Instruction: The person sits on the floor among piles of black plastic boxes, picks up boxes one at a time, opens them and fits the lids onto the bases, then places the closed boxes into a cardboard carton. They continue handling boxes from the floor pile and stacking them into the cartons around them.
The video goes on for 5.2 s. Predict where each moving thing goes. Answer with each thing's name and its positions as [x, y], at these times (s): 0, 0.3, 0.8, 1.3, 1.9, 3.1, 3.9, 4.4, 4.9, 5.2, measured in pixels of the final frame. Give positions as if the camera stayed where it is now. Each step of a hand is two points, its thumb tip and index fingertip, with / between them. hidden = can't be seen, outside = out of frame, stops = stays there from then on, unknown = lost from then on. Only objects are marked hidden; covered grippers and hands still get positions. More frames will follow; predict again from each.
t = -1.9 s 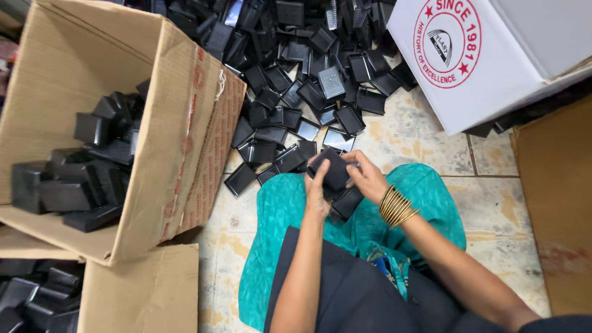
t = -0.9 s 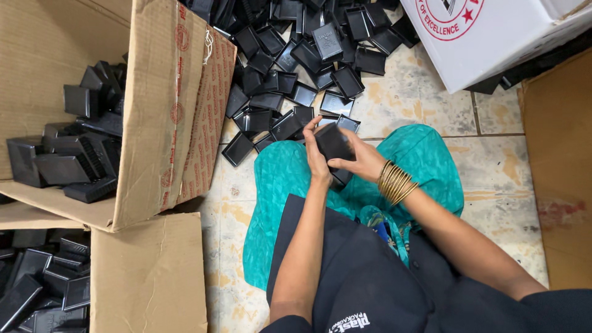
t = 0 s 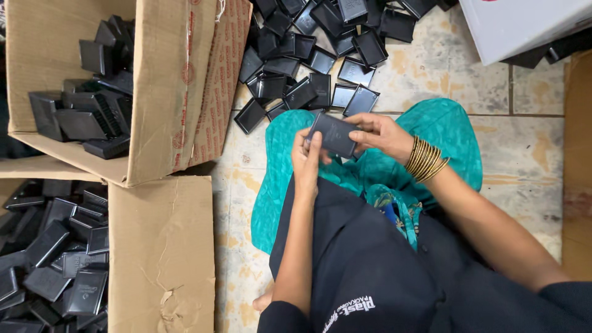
black plastic box base: [331, 137] [332, 133] [293, 160] hidden hidden hidden hidden hidden hidden hidden
black plastic box lid: [333, 135] [333, 131] [295, 158] hidden hidden hidden hidden hidden hidden hidden
black plastic box base: [250, 116] [250, 116] [250, 116] [250, 116] [239, 126] [336, 137] [334, 134] [340, 158] [172, 190] hidden
black plastic box lid: [361, 102] [361, 102] [361, 102] [356, 104] [357, 101] [383, 107] [341, 132] [344, 155] [175, 187] hidden
left hand: [318, 134]/[320, 132] [336, 149]/[334, 138] [288, 156]/[283, 159] [150, 188]/[150, 173] [250, 124]/[238, 118] [318, 125]/[332, 109] [316, 126]/[329, 109] [311, 131]/[322, 142] [156, 215]/[145, 207] [124, 218]/[125, 194]
right hand: [353, 135]/[342, 125] [353, 134]/[343, 125] [344, 163]/[334, 149] [359, 145]/[355, 127] [359, 101]/[363, 102] [385, 129]/[398, 103] [337, 157]/[344, 119] [344, 171]/[349, 153] [389, 135]/[387, 114] [396, 124]/[397, 117]

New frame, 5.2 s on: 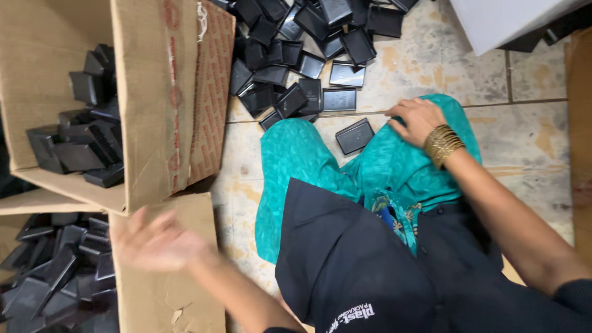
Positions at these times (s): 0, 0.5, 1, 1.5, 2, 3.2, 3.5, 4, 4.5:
black plastic box base: [291, 101] [297, 94] [303, 78] [278, 120] [297, 136] [334, 149] [340, 165] [204, 166] hidden
black plastic box lid: [358, 46] [358, 46] [359, 45] [433, 104] [435, 122] [349, 150] [343, 162] [203, 163] hidden
left hand: [128, 245]/[128, 220] [303, 108]/[299, 99] [301, 87]/[291, 68] [298, 120]/[261, 107] [304, 140]/[292, 119] [306, 134]/[325, 131] [305, 137]/[320, 153] [190, 192]/[196, 178] [214, 169]/[223, 155]
right hand: [391, 122]/[392, 115] [377, 89]/[377, 63] [355, 66]/[362, 56] [463, 99]/[454, 105] [431, 141]/[454, 113] [352, 165]/[354, 142] [346, 176]/[347, 157] [397, 119]/[389, 104] [369, 144]/[365, 115]

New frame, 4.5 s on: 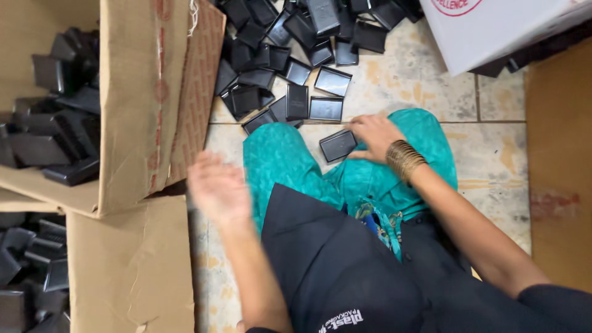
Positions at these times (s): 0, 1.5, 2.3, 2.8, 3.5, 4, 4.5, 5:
black plastic box base: [297, 102] [330, 103] [323, 105] [294, 109] [324, 122] [328, 120] [337, 146] [198, 157]
black plastic box lid: [333, 81] [333, 128] [326, 141] [328, 133] [342, 116] [337, 121] [341, 142] [206, 148]
left hand: [194, 171]/[204, 157] [325, 100]/[311, 83] [323, 115]/[312, 91] [286, 109]/[297, 100] [307, 113]/[321, 95] [314, 114]/[328, 98] [326, 111]/[319, 130] [170, 177]/[186, 170]
right hand: [352, 154]/[349, 125] [352, 111]/[351, 107] [338, 130]/[335, 125] [341, 145]/[346, 118] [339, 135]/[350, 103] [333, 142]/[346, 106] [336, 155]/[343, 137] [370, 120]/[368, 106]

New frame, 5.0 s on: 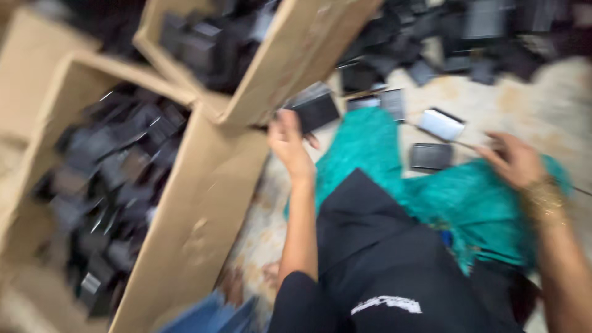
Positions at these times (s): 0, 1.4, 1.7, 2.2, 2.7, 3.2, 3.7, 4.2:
black plastic box base: hidden [398, 15] [404, 26] [424, 137] [423, 143] [403, 122] [431, 152] [442, 152]
black plastic box lid: hidden hidden hidden hidden [446, 149] [484, 140] [507, 183] [467, 152]
left hand: [286, 116]/[297, 117] [400, 30]/[412, 14] [402, 54]/[408, 47] [414, 114]/[421, 105] [429, 150]/[425, 124] [407, 114]/[411, 98] [427, 129]/[440, 121] [431, 133]/[449, 122]
right hand: [479, 149]/[483, 134] [439, 142]/[441, 136] [439, 138]/[442, 132] [447, 142]/[453, 135] [435, 159]/[445, 138] [498, 143]/[500, 149] [502, 195]/[529, 178] [462, 164]/[488, 137]

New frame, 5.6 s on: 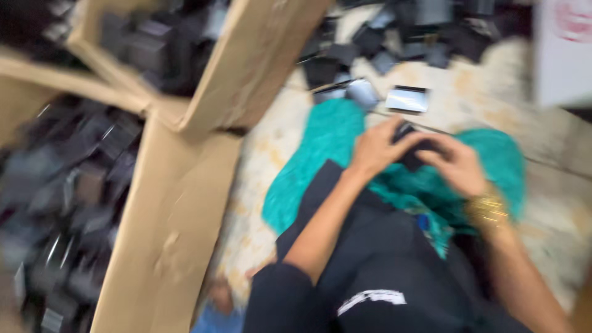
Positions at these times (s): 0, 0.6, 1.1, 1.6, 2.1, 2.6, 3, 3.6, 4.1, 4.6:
black plastic box base: hidden [396, 144] [403, 118] [357, 110] [362, 97] [384, 108] [388, 115] [388, 141] [377, 131] hidden
black plastic box lid: hidden hidden [390, 119] [388, 115] [388, 107] [402, 116] [394, 116] [390, 139] [379, 130] hidden
left hand: [413, 135]/[400, 130] [140, 148]/[158, 121] [359, 103]/[347, 90] [341, 97]/[343, 87] [375, 82]/[363, 75] [390, 105]/[390, 89] [374, 99]/[392, 92] [368, 102]/[370, 119] [361, 114]/[353, 128] [175, 123]/[187, 99]
right hand: [422, 154]/[423, 137] [424, 146]/[435, 126] [396, 133]/[412, 104] [376, 98]/[382, 86] [391, 116]/[396, 101] [388, 132]/[408, 119] [382, 135]/[410, 95] [387, 150]/[397, 131] [433, 144]/[431, 122] [432, 143]/[433, 137]

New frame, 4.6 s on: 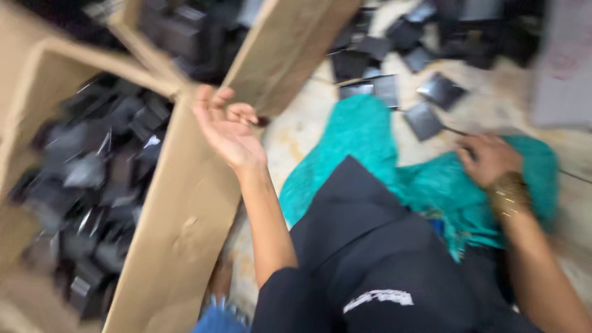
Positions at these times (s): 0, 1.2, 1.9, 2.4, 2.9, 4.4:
black plastic box base: hidden [435, 94] [399, 116] [400, 128] [417, 128] [427, 140]
black plastic box lid: hidden [450, 78] [451, 78] [421, 126] [438, 123] [430, 138]
left hand: [199, 110]/[212, 87] [412, 111]/[432, 92] [384, 102]/[397, 102] [398, 103]/[410, 103] [410, 101]/[416, 85] [438, 115]/[418, 123]
right hand: [460, 151]/[462, 144] [452, 132]/[471, 112] [463, 77]/[472, 73] [407, 146]/[423, 120] [417, 138]/[434, 124] [426, 151]/[436, 138]

